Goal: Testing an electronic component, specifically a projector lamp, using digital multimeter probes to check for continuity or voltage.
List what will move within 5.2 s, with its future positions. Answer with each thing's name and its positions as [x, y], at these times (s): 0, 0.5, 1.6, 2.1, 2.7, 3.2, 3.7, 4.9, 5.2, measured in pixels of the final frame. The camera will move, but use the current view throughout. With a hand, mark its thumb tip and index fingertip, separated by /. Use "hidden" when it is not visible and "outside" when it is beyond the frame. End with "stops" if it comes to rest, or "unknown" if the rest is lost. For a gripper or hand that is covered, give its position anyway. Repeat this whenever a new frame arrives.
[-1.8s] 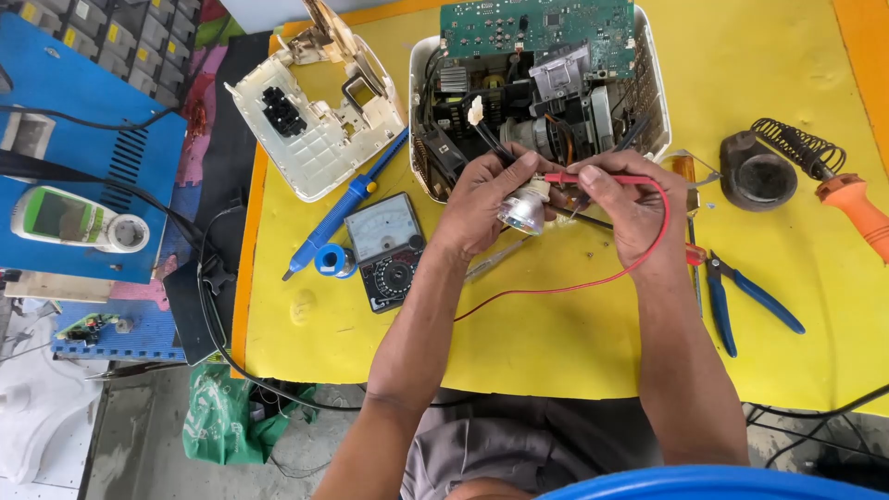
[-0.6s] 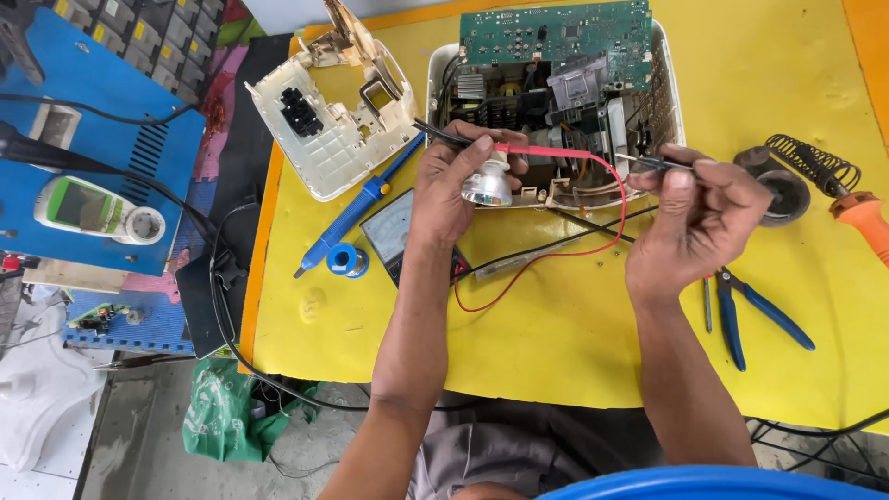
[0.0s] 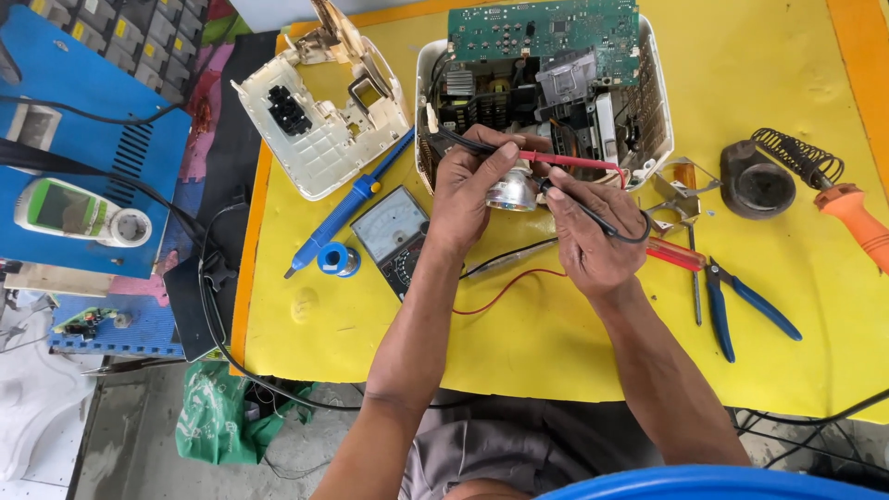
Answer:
red multimeter probe: [567, 161] [568, 165] [566, 159] [561, 157] [567, 165] [571, 179] [571, 179] [561, 153] [561, 153]
black multimeter probe: [583, 210] [584, 207] [601, 201] [586, 210] [577, 217] [595, 213] [603, 212] [573, 174] [568, 172]
right hand: [552, 202]/[541, 189] [550, 198]/[545, 184] [555, 189]/[551, 174] [559, 198]/[549, 186] [554, 209]/[540, 192] [562, 205]/[556, 194] [566, 201]/[564, 191] [569, 178]/[570, 169] [576, 178]/[578, 170]

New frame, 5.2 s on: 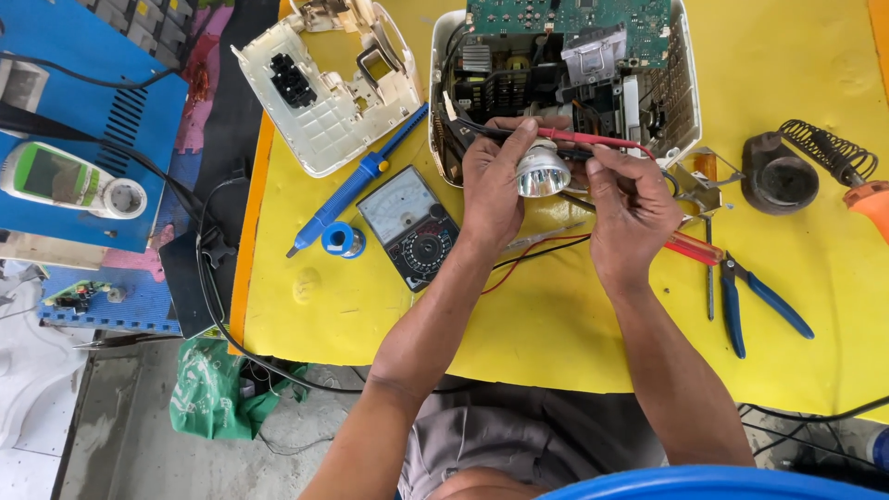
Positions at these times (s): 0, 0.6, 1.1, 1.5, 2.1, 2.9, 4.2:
silver projector lamp with connector wires: [542, 169] [541, 171] [543, 173] [543, 174] [545, 174] [520, 179] [496, 176]
red multimeter probe: [586, 137] [587, 141] [583, 141] [581, 143] [601, 156] [580, 169] [568, 166]
black multimeter probe: [592, 158] [588, 159] [583, 163] [581, 159] [608, 178] [610, 166] [543, 197]
left hand: [533, 125]/[539, 127] [545, 121]/[549, 122] [533, 124]/[538, 127] [537, 128]/[542, 131] [543, 132]/[552, 125] [498, 139]/[528, 124] [481, 116]/[508, 136]
right hand: [600, 164]/[603, 156] [596, 162]/[601, 153] [583, 167]/[587, 161] [589, 161]/[591, 154] [601, 184]/[607, 177] [600, 163]/[595, 151] [710, 269]/[748, 243]

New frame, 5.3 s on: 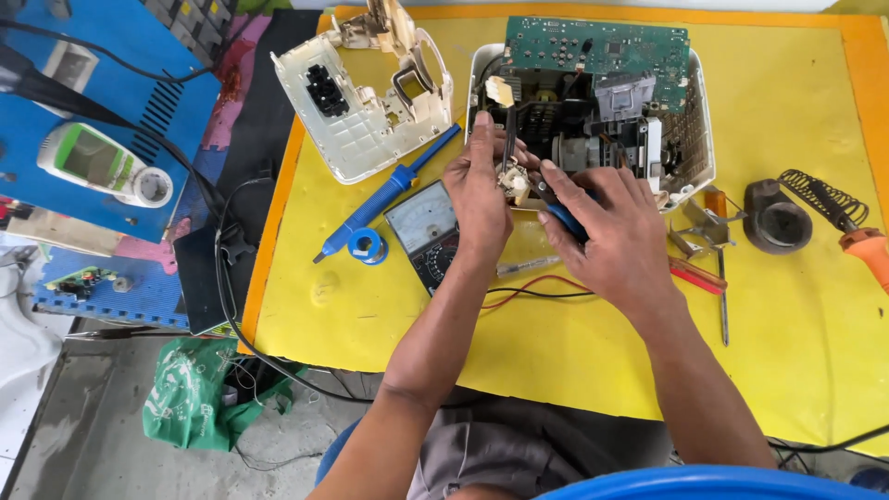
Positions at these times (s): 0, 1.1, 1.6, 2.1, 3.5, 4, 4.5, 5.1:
silver projector lamp with connector wires: [513, 179] [536, 186] [542, 183] [597, 186] [561, 174] [565, 178] stops
blue-handled cutting pliers: [561, 215] [568, 224] [578, 225] [611, 208] [610, 222] [609, 228] [604, 225] [636, 214]
left hand: [479, 118]/[522, 159] [516, 128]/[545, 171] [517, 138]/[546, 169] [574, 164]/[589, 162] [568, 146]/[569, 152] [589, 160]/[578, 154] [583, 162]/[574, 157] [568, 161]/[572, 159]
right hand: [551, 210]/[544, 171] [556, 220]/[558, 184] [571, 221]/[572, 180] [591, 203]/[607, 186] [597, 209]/[611, 165] [604, 216]/[609, 169] [598, 228]/[614, 167] [618, 223]/[651, 158]

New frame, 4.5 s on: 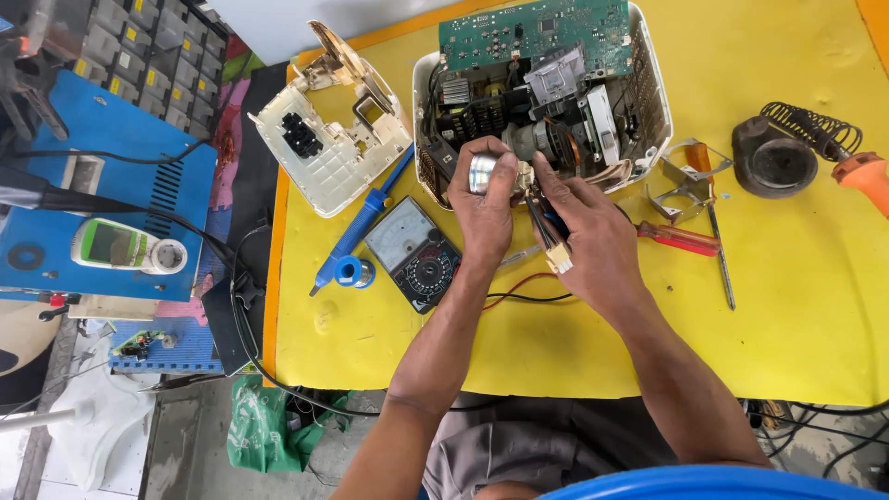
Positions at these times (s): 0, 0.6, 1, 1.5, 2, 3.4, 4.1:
silver projector lamp with connector wires: [497, 175] [506, 175] [496, 172] [484, 177] [487, 181] [509, 179] [531, 191]
blue-handled cutting pliers: [550, 211] [584, 193] [548, 219] [550, 210] [548, 214] [558, 219] [578, 203]
left hand: [510, 154]/[505, 150] [503, 154]/[510, 150] [502, 151]/[504, 142] [493, 157]/[489, 145] [496, 162]/[490, 155] [502, 153]/[521, 150] [533, 155]/[559, 177]
right hand: [543, 216]/[534, 155] [562, 206]/[576, 134] [530, 218]/[532, 169] [535, 211]/[525, 167] [536, 209]/[532, 165] [540, 212]/[534, 172] [549, 199]/[555, 163]

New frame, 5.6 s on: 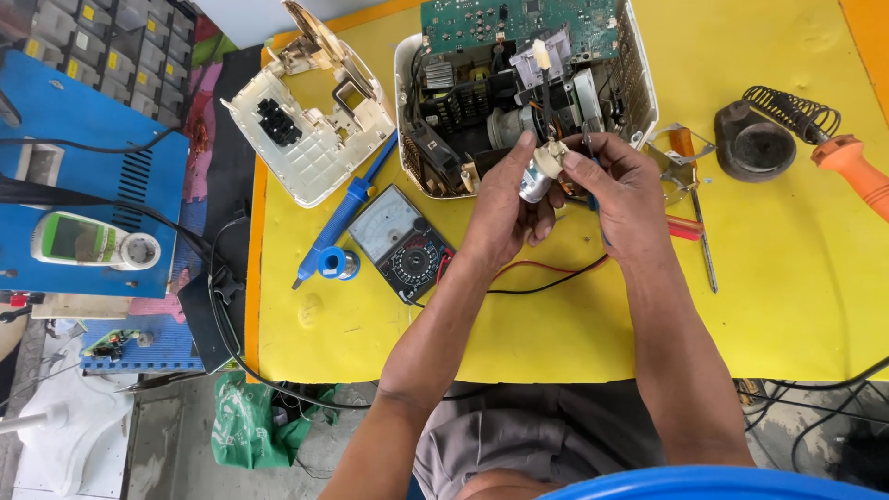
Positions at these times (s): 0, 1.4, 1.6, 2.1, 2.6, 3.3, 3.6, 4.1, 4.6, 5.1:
silver projector lamp with connector wires: [542, 169] [508, 169] [494, 171] [487, 170] [488, 175] [495, 175] [501, 176] [495, 173] stops
blue-handled cutting pliers: [593, 187] [561, 190] [543, 200] [535, 203] [538, 204] [541, 201] [543, 203] [535, 208] [603, 160] [541, 205]
left hand: [526, 137]/[558, 170] [501, 135]/[520, 140] [490, 140]/[499, 145] [490, 146]/[492, 145] [492, 143]/[503, 149] [498, 141]/[511, 151] [503, 145]/[510, 154] [493, 147]/[501, 157] [496, 149]/[498, 158] [494, 145]/[510, 156]
right hand: [565, 153]/[567, 145] [528, 189]/[542, 139] [526, 198]/[527, 144] [520, 201]/[511, 152] [531, 200]/[515, 153] [538, 200]/[525, 151] [541, 206]/[527, 155] [525, 209]/[521, 156] [589, 154]/[603, 97] [525, 199]/[517, 149]

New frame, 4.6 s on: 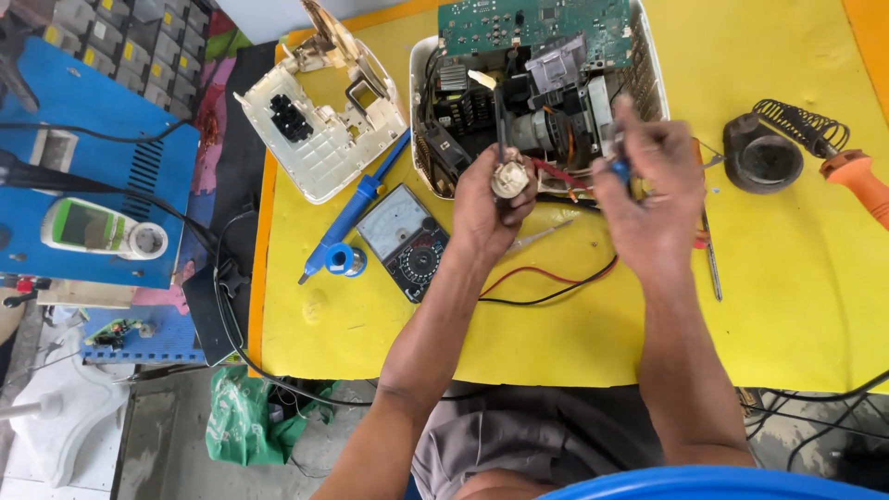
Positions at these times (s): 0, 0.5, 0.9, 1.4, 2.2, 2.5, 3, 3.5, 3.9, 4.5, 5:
silver projector lamp with connector wires: [510, 179] [505, 177] [512, 179] [508, 175] [515, 176] [497, 170] [487, 168] [489, 167] [495, 170] [502, 170] [485, 166]
blue-handled cutting pliers: [620, 164] [555, 206] [558, 205] [549, 208] [735, 124] [561, 187] [546, 204] [550, 202] [559, 197] [552, 204] [546, 205]
left hand: [512, 151]/[513, 160] [509, 147]/[524, 158] [518, 147]/[524, 159] [511, 154]/[513, 157] [511, 147]/[517, 158] [496, 141]/[508, 148] [499, 137]/[498, 144] [502, 139]/[498, 145] [505, 141]/[506, 152] [494, 142]/[503, 147] [488, 136]/[493, 146]
right hand: [605, 158]/[623, 102] [539, 201]/[535, 151] [548, 204]/[541, 158] [543, 211]/[538, 157] [711, 117]/[716, 148] [544, 194]/[556, 134] [531, 200]/[527, 155] [539, 197]/[535, 156] [531, 186]/[540, 166] [527, 192]/[539, 161] [523, 196]/[527, 158]

